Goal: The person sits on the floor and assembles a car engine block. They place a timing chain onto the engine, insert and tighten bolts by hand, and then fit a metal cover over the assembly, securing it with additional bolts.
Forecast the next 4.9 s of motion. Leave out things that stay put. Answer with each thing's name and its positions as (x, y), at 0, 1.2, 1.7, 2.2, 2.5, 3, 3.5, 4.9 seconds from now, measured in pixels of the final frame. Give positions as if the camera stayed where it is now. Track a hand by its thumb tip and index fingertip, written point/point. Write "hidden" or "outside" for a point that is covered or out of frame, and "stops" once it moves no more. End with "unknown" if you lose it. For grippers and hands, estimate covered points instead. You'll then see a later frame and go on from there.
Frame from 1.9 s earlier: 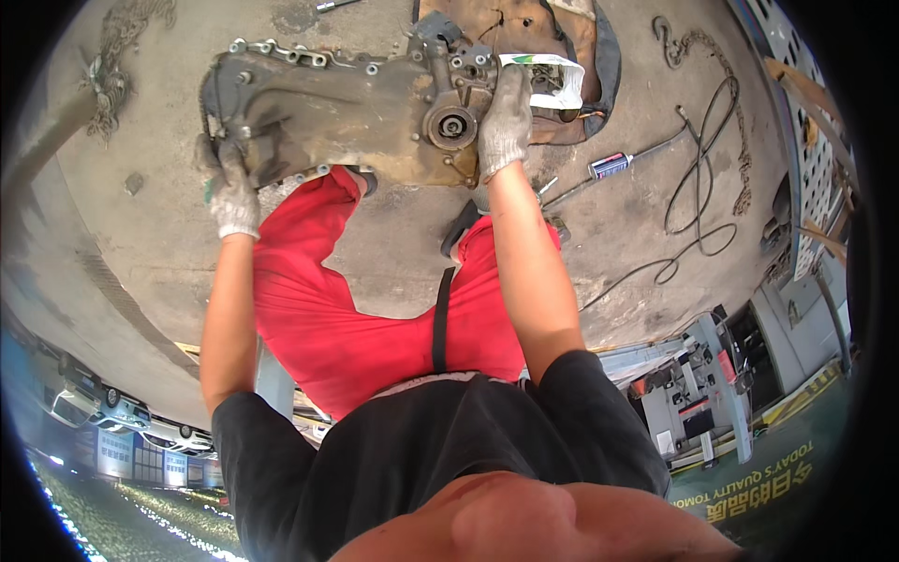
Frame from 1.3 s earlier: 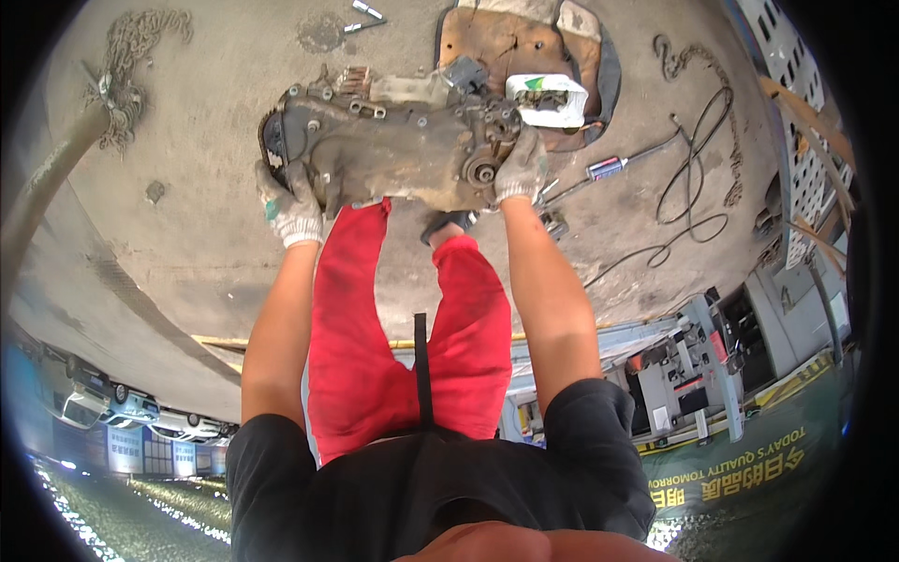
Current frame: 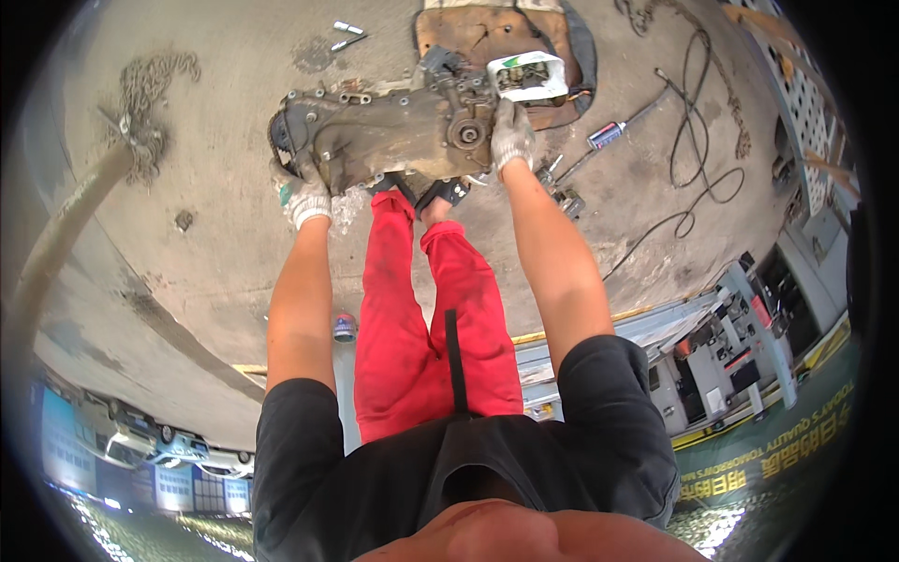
metal engine timing cover: (391, 135) (399, 136) (409, 137) (414, 141) (400, 137) stops
left hand: (306, 150)/(274, 161) (424, 158)/(413, 133) (424, 146)/(415, 131) (427, 142)/(420, 127) (442, 154)/(433, 141) (475, 191)/(477, 177) (445, 191)/(441, 176) (322, 185)/(316, 182)
right hand: (513, 102)/(515, 110) (511, 74)/(511, 70) (507, 66)/(504, 58) (545, 94)/(545, 83) (505, 165)/(505, 154) (483, 198)/(481, 187) (483, 170)/(480, 166) (484, 185)/(476, 177)

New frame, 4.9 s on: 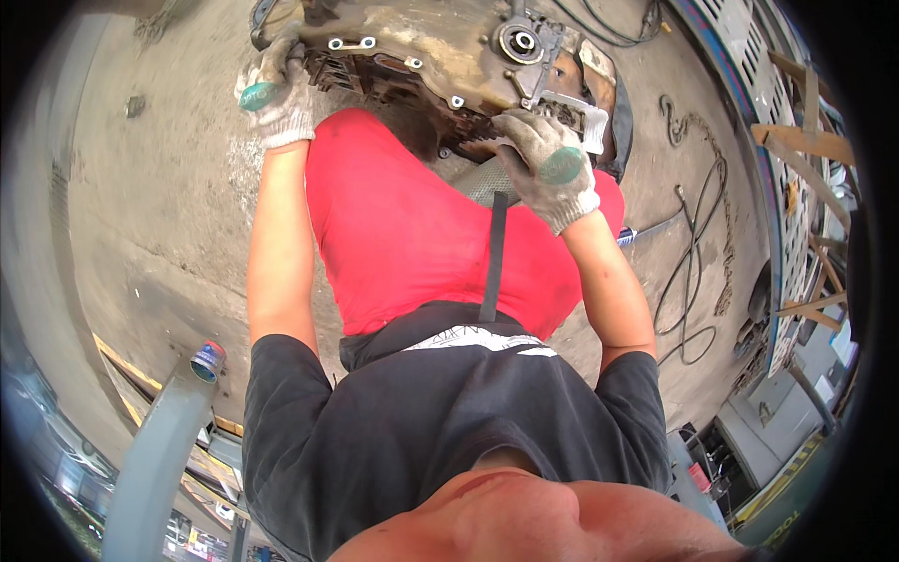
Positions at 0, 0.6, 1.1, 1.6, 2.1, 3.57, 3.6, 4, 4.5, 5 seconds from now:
left hand: (288, 58)/(285, 45) (289, 44)/(271, 50) (270, 48)/(248, 63) (274, 50)/(245, 68) (282, 55)/(254, 69) (297, 57)/(279, 50) (298, 57)/(279, 50) (305, 50)/(279, 52) (231, 69)/(215, 74) (218, 75)/(203, 79)
right hand: (504, 150)/(501, 125) (620, 144)/(620, 138) (563, 122)/(565, 124) (558, 121)/(565, 121) (584, 118)/(585, 116) (279, 49)/(283, 38) (279, 49)/(283, 37) outside (601, 140)/(599, 136) (564, 124)/(561, 122)

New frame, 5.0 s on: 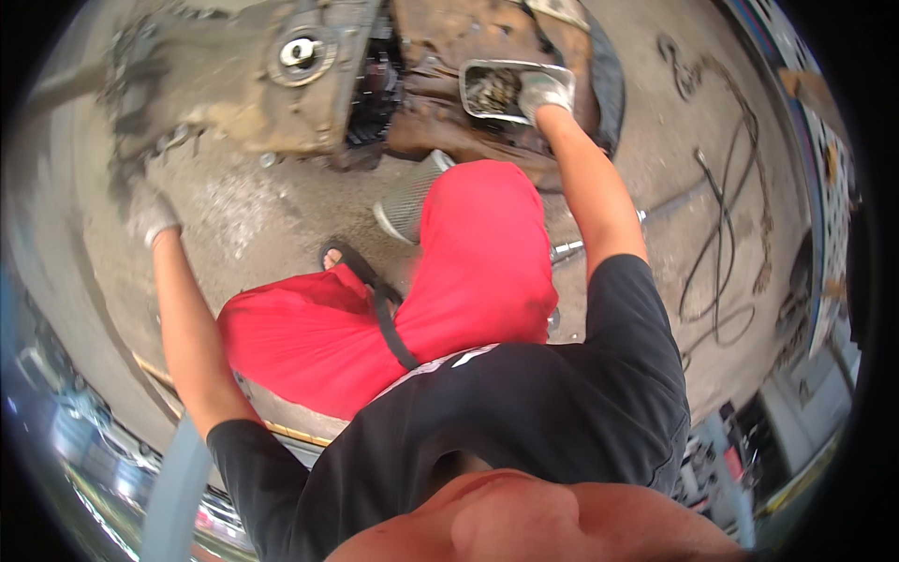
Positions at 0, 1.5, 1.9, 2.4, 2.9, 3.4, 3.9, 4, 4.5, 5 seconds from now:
steel bolt: hidden hidden hidden (160, 150) hidden hidden hidden hidden hidden (178, 135)
left hand: (127, 174)/(122, 176) (150, 150)/(149, 149) (144, 158)/(143, 152) (150, 149)/(147, 144) (172, 131)/(157, 129) (185, 143)/(171, 133) (178, 144)/(167, 135) (178, 146)/(167, 134) (184, 143)/(174, 125) (108, 152)/(105, 144)
right hand: (523, 88)/(521, 86) outside (159, 75)/(157, 62) (197, 123)/(185, 113) outside (545, 94)/(544, 89) (476, 91)/(486, 84) (487, 94)/(495, 88) (479, 91)/(485, 81) (467, 2)/outside

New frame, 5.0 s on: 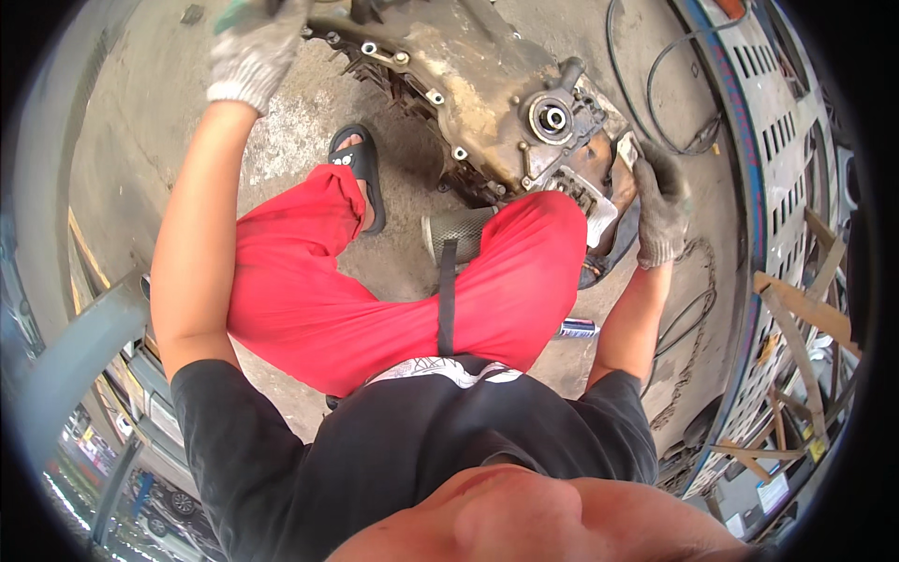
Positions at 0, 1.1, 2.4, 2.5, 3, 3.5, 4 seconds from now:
left hand: outside (325, 6)/outside (362, 43)/(338, 34) (366, 44)/(343, 36) (370, 46)/(348, 39) (378, 42)/(354, 39) (382, 37)/(353, 39)
right hand: (627, 157)/(630, 144) (375, 31)/(397, 24) (549, 185)/(549, 186) (554, 190)/(556, 189) (629, 73)/(624, 61) outside outside

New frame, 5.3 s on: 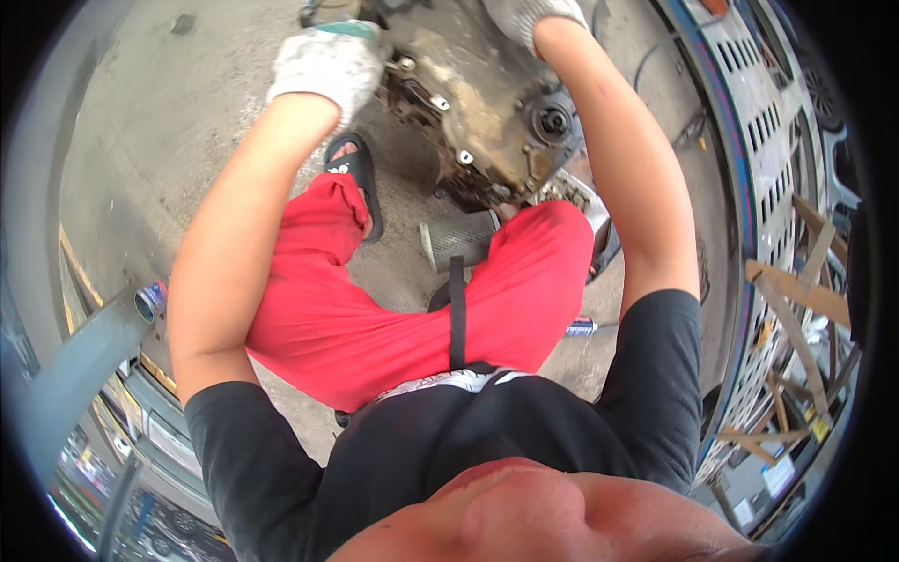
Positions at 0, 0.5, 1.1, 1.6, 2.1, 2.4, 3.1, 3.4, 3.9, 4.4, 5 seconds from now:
left hand: (396, 45)/(373, 41) (491, 35)/(481, 21) (479, 40)/outside (458, 20)/outside (451, 14)/outside (448, 14)/outside (462, 22)/outside (469, 24)/outside (480, 31)/(486, 6) outside outside
right hand: outside/(515, 10) (521, 16)/(521, 2) (654, 48)/(653, 62) (571, 222)/(571, 211) (585, 205)/(590, 204) (617, 229)/(619, 234) (571, 208)/(575, 212) (571, 203)/(576, 206) (573, 207)/(576, 211) (567, 206)/(573, 209) (578, 205)/(586, 205)

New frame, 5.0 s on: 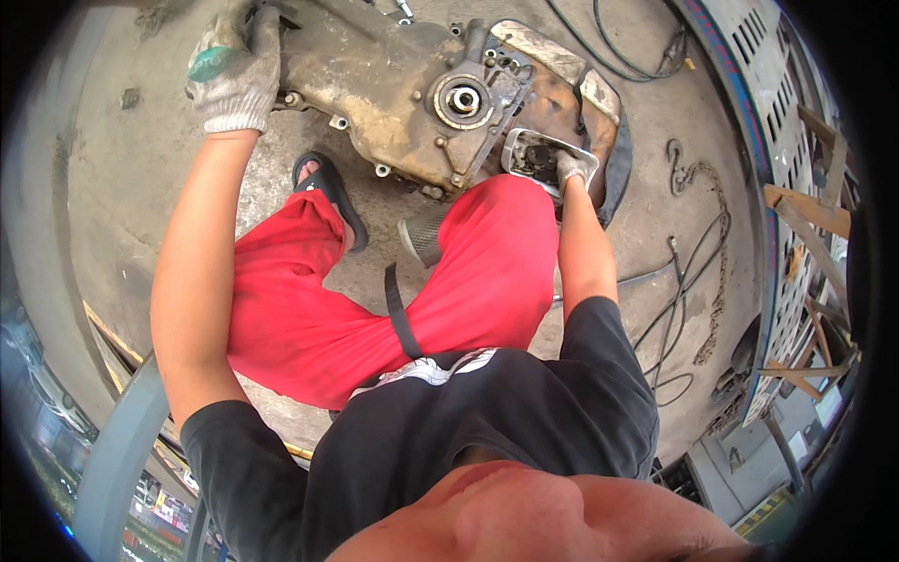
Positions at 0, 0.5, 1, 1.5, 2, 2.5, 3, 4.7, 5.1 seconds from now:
left hand: (275, 13)/outside (265, 17)/(252, 3) (258, 13)/outside (258, 11)/outside (259, 14)/outside (275, 11)/(261, 2) (244, 15)/(227, 14) (253, 16)/(239, 7) (265, 16)/(257, 1)
right hand: (557, 153)/(566, 150) (531, 27)/(532, 12) outside outside outside outside (556, 171)/(562, 167) (587, 132)/(593, 132) outside

